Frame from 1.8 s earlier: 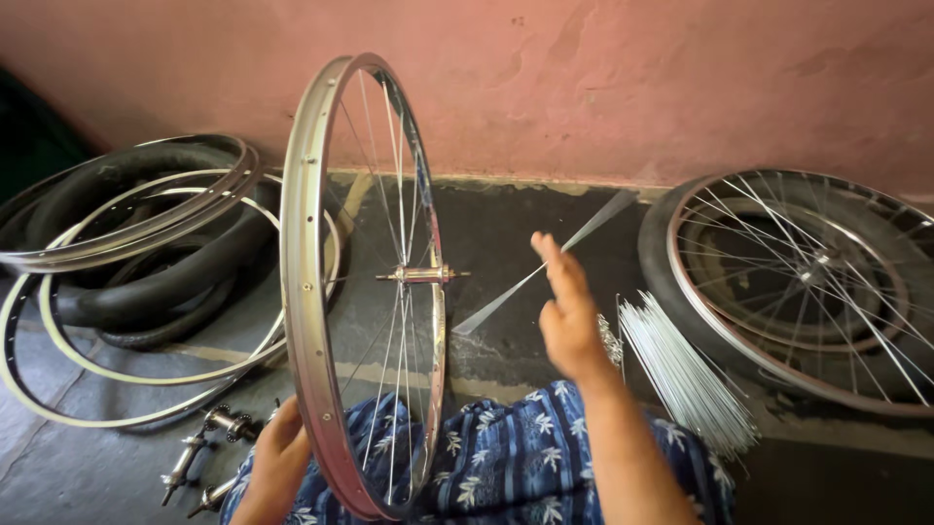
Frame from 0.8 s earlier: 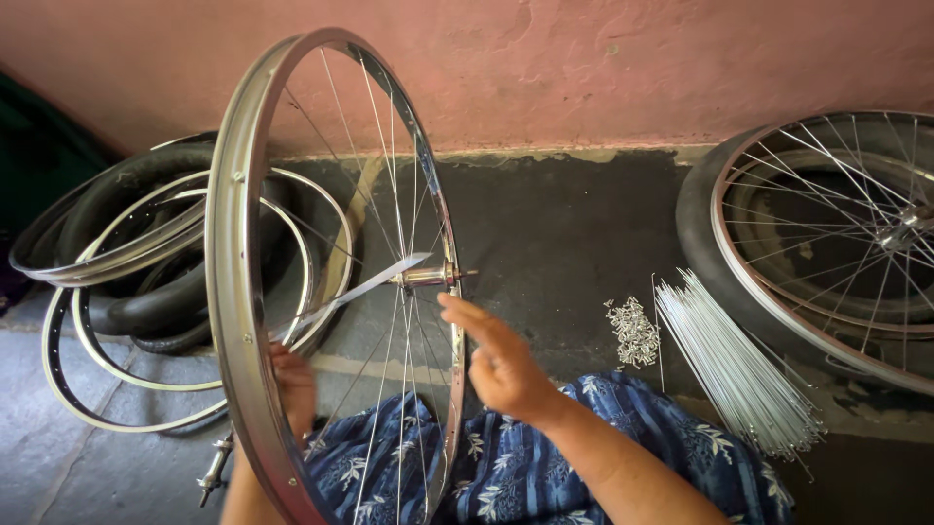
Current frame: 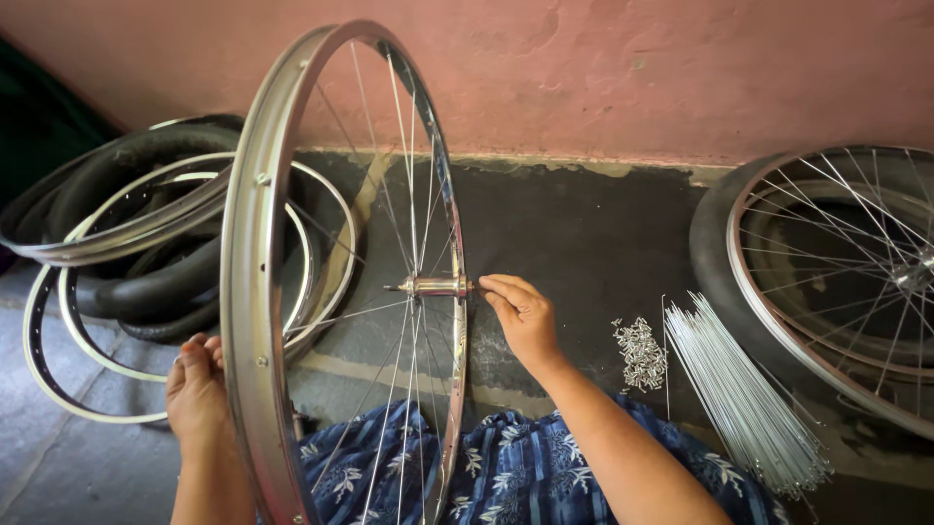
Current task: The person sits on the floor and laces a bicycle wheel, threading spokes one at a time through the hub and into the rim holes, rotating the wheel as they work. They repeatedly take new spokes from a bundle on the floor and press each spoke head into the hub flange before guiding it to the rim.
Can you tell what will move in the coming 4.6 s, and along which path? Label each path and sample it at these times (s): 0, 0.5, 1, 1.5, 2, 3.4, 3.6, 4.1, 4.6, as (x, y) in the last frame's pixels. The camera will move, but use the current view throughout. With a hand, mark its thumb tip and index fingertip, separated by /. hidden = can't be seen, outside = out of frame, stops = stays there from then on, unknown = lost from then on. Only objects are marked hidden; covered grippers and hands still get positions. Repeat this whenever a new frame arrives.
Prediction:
partly laced silver bicycle wheel: (391, 286) (370, 273) (372, 275) (375, 273) (359, 266) (368, 262) (368, 266) (396, 278) (395, 271)
thin steel spoke: (312, 325) (321, 299) (341, 298) (425, 283) (482, 270) hidden hidden hidden hidden
left hand: (183, 334)/(201, 328) (247, 301)/(254, 294) (248, 312)/(259, 299) (362, 302)/(371, 292) (328, 397)/(268, 278) (243, 370)/(203, 292) (255, 394)/(212, 308) (234, 426)/(196, 332) (242, 388)/(206, 305)
right hand: (486, 292)/(482, 278) (461, 277)/(455, 268) (462, 279)/(456, 270) (473, 277)/(470, 272) (528, 257)/(522, 254) (681, 359)/(697, 360) (684, 357)/(696, 358) (678, 373)/(696, 361) (703, 348)/(707, 344)

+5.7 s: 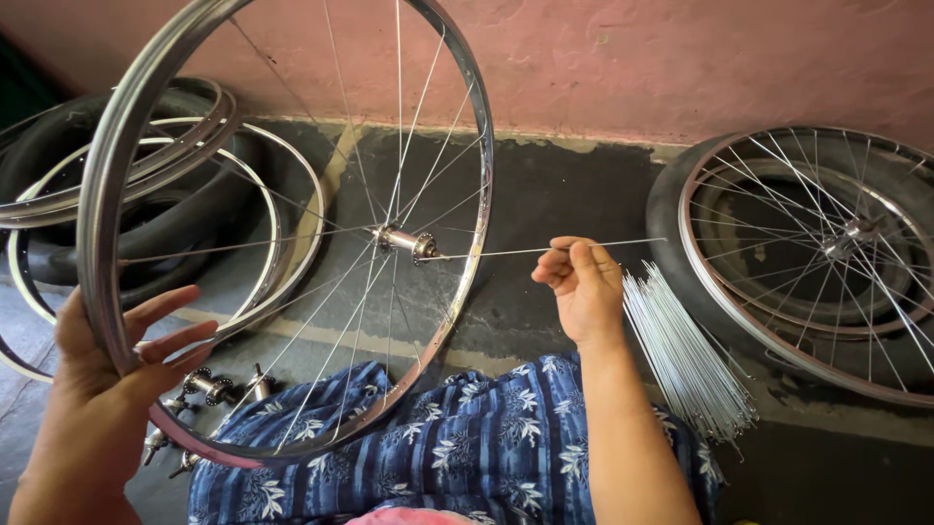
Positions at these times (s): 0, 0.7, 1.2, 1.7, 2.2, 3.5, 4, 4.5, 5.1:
partly laced silver bicycle wheel: (350, 238) (350, 237) (351, 236) (354, 234) (382, 239) (377, 254) (372, 255) (362, 256) (358, 254)
thin steel spoke: (549, 249) (540, 241) (535, 242) (486, 257) (447, 234) (455, 251) (353, 252) (328, 195) (348, 192)
left hand: (183, 357)/(114, 266) (174, 371)/(113, 275) (179, 367)/(115, 271) (199, 364)/(133, 285) (288, 418)/(207, 350) (361, 249)/(371, 242) (256, 239)/(261, 239) (247, 123)/(235, 134) (289, 97)/(304, 87)
right hand: (583, 244)/(559, 245) (578, 238)/(556, 236) (573, 240)/(551, 237) (518, 269)/(513, 266) (474, 238)/(469, 229) (451, 264)/(450, 238) (444, 266)/(443, 238) (436, 273)/(434, 248) (429, 275)/(426, 251)

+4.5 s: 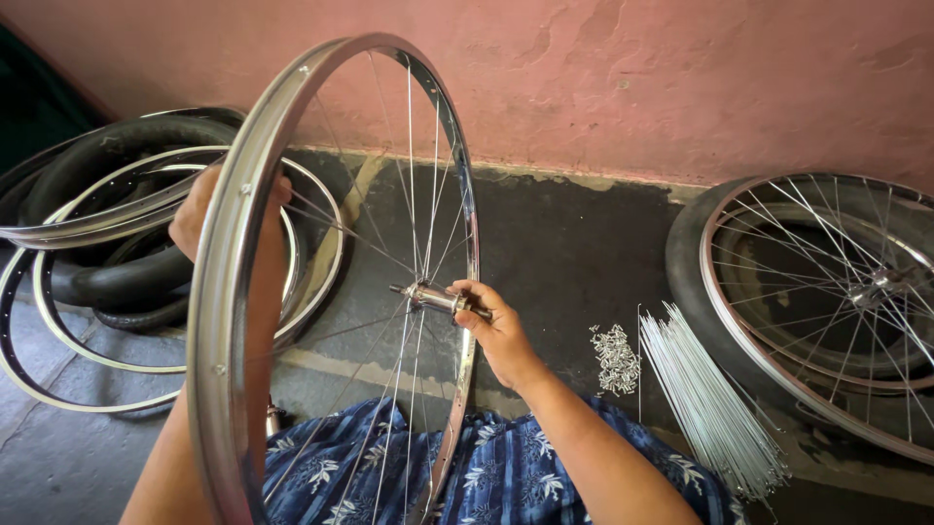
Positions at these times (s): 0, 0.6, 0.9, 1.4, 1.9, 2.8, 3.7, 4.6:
partly laced silver bicycle wheel: (382, 295) (378, 293) (383, 293) (402, 296) (433, 271) (485, 269) (522, 263) (451, 280)
thin steel spoke: (358, 238) (376, 235) hidden hidden hidden hidden hidden hidden
left hand: (283, 167)/(269, 176) (325, 141)/(340, 131) (269, 211)/(299, 185) (312, 414)/(268, 332) (242, 330)/(212, 204) (437, 137)/(487, 51) (639, 55)/(584, 50) (370, 112)/(377, 52)
right hand: (457, 315)/(455, 288) (450, 317)/(448, 291) (454, 317)/(452, 292) (466, 307)/(466, 300) (493, 326)/(474, 304) (468, 355)/(474, 348) (587, 274)/(573, 248) (490, 284)/(477, 273)

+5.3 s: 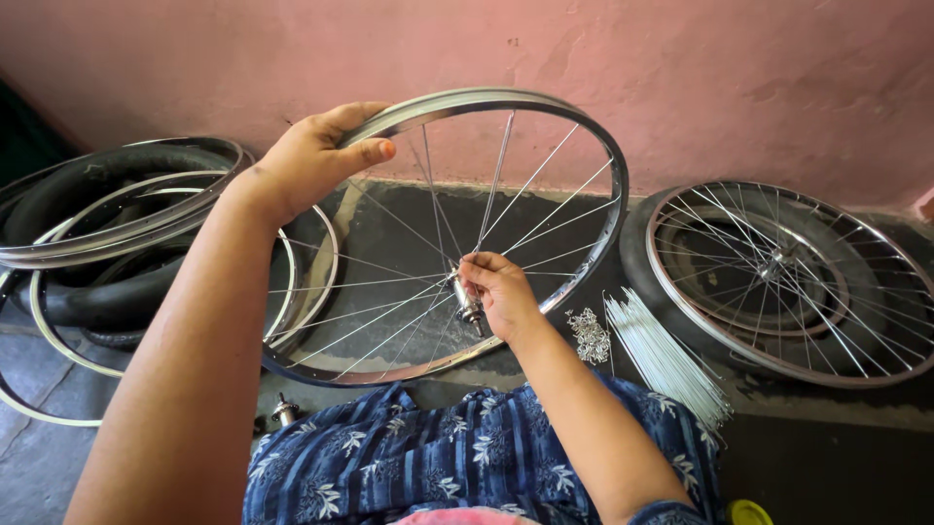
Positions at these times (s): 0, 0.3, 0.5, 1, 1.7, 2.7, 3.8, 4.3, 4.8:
partly laced silver bicycle wheel: (455, 270) (452, 274) (450, 276) (457, 276) (462, 277) (456, 280) (458, 274) (462, 251) (437, 246)
left hand: (392, 152)/(386, 116) (382, 161)/(377, 121) (382, 167)/(376, 124) (393, 167)/(386, 123) (397, 173)/(395, 131) (427, 159)/(417, 176) (350, 366)/(375, 315) (383, 377)/(398, 310) (359, 378)/(374, 303)
right hand: (467, 266)/(468, 262) (455, 271)/(458, 267) (447, 283)/(451, 273) (464, 276)/(462, 262) (466, 277)/(465, 268) (493, 279)/(481, 271) (539, 288)/(536, 262) (584, 353)/(586, 349) (580, 351)/(575, 349)

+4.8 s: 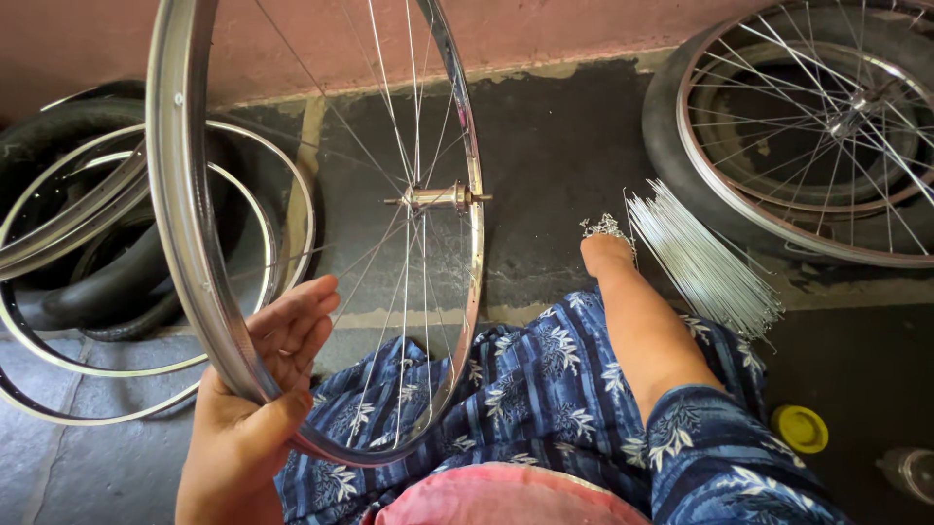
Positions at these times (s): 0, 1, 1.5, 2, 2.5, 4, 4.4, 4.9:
partly laced silver bicycle wheel: (374, 198) (433, 218) (476, 251) (471, 248) (462, 258) (446, 263) (447, 263) (451, 252)
left hand: (304, 398)/(305, 296) (496, 357)/(487, 318) (532, 373)/(573, 344) (557, 350)/(567, 347) (535, 358)/(547, 345) (549, 360)/(556, 361) (553, 374)/(561, 375) (558, 370)/(568, 353)
right hand: (598, 255)/(593, 253) (507, 481)/(504, 468) (550, 501)/(548, 490) (553, 506)/(550, 489) (600, 483)/(594, 473) (562, 399)/(568, 398) (577, 402)/(574, 402) (578, 409)/(566, 399)

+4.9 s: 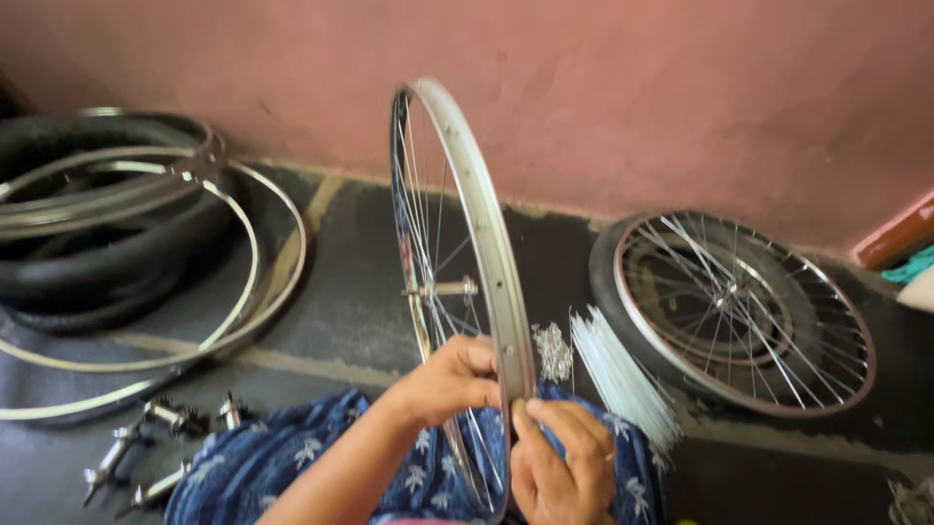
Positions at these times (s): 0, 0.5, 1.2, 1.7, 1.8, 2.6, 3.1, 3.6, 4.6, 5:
partly laced silver bicycle wheel: (457, 292) (457, 291) (448, 288) (442, 290) (440, 290) (449, 293) (451, 292) (453, 292) (444, 290) (441, 276)
small metal spoke nipple: (520, 404) (514, 401) hidden hidden hidden hidden hidden (503, 395) hidden hidden
left hand: (513, 402)/(522, 393) (503, 397)/(513, 390) (494, 387)/(501, 390) (485, 391)/(494, 392) (487, 391)/(496, 391) (493, 383)/(501, 388) (497, 390)/(502, 391) (485, 393)/(501, 382) (495, 382)/(501, 392) (459, 371)/(461, 328)
right hand: (527, 426)/(522, 409) (523, 414)/(514, 402) (510, 427)/(503, 402) (516, 415)/(473, 403) (514, 417)/(475, 399) (476, 459)/(506, 424) (501, 446)/(516, 418) (493, 402)/(506, 395) (503, 425)/(497, 383) (448, 423)/(456, 375)

